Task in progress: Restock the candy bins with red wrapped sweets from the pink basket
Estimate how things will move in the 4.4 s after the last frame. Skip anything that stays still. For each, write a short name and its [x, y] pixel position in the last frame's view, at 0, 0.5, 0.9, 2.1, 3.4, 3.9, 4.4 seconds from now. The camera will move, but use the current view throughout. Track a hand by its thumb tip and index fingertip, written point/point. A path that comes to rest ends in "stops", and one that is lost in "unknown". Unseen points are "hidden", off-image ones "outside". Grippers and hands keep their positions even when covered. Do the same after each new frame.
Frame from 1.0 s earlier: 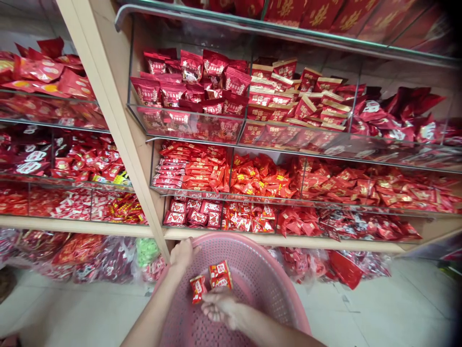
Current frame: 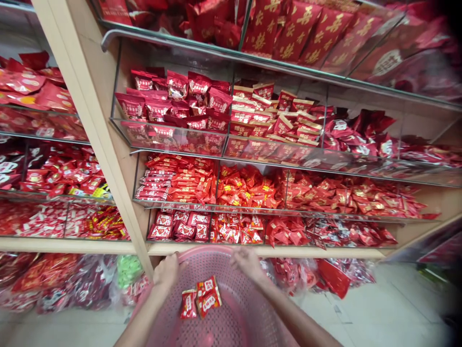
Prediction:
pink plastic basket: [211, 310] [213, 311] [214, 315] [212, 318] [213, 321] [215, 320] [217, 319]
red wrapped sweet packet: hidden hidden hidden [231, 276] [225, 296] stops
right hand: [230, 252]/[231, 257] [257, 226]/[257, 228] [259, 223]/[261, 231] [237, 278]/[240, 282] [237, 251]/[240, 260] [251, 235]/[252, 239] [254, 229]/[253, 231]

